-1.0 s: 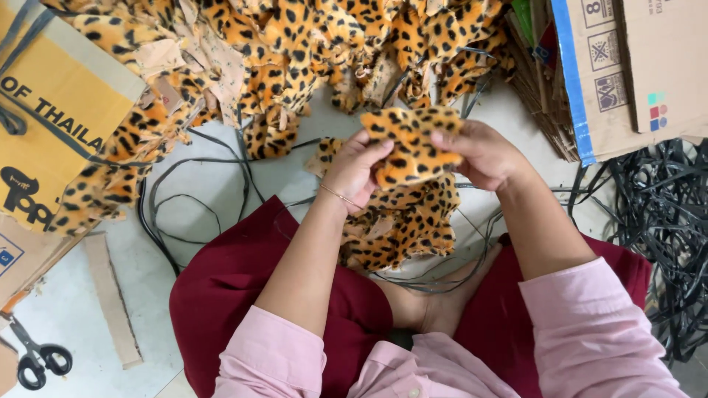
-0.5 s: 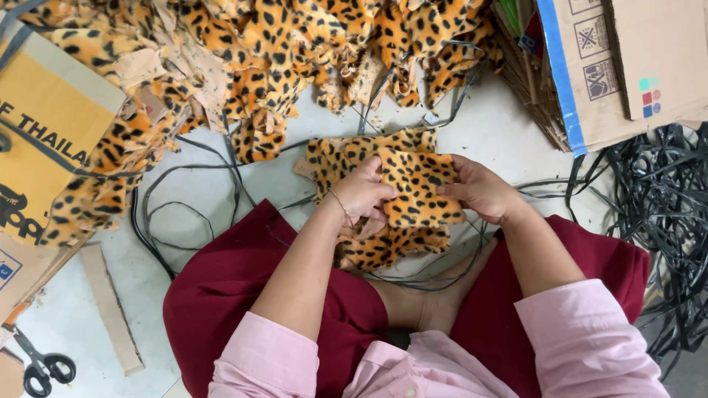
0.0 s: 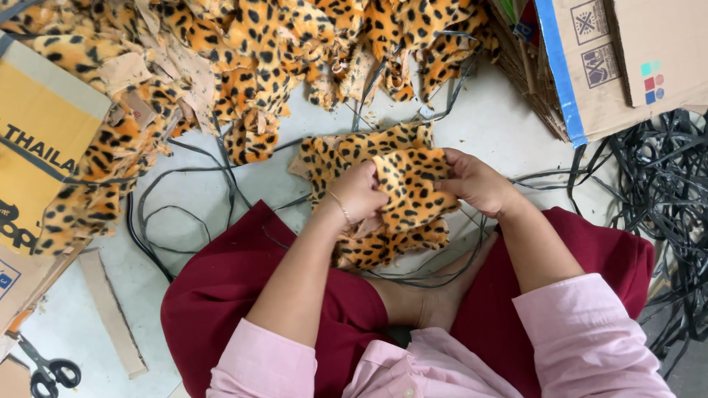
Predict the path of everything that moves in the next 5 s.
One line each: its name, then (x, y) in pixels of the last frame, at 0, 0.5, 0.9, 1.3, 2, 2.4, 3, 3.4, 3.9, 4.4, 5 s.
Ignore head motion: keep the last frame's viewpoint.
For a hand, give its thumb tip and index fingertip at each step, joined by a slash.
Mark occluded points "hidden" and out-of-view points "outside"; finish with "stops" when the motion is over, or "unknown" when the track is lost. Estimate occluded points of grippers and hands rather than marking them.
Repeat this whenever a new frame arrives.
larger leopard-print fabric piece: (413, 188) (379, 211) (369, 208) (364, 197) (377, 200) (387, 201) (379, 202) stops
small leopard-print fabric scrap: (322, 87) (322, 87) (322, 87) (322, 87) (322, 87) (322, 87) (322, 87) (322, 87) (324, 91) (321, 105) (424, 172)
left hand: (381, 197)/(379, 177) (347, 211)/(342, 204) (335, 198)/(329, 196) (329, 185)/(321, 174) (361, 214)/(368, 194) (382, 212)/(371, 190) (384, 217)/(382, 166) (371, 176)/(357, 141) (316, 132)/(292, 129) (287, 120)/(302, 117) (422, 186)/(415, 177)
right hand: (435, 188)/(424, 159) (402, 217)/(381, 184) (397, 209)/(380, 171) (397, 204)/(387, 156) (390, 216)/(379, 180) (402, 196)/(399, 172) (413, 181)/(416, 144) (374, 143)/(364, 120) (327, 124)/(323, 95) (329, 101)/(333, 116) (427, 178)/(429, 164)

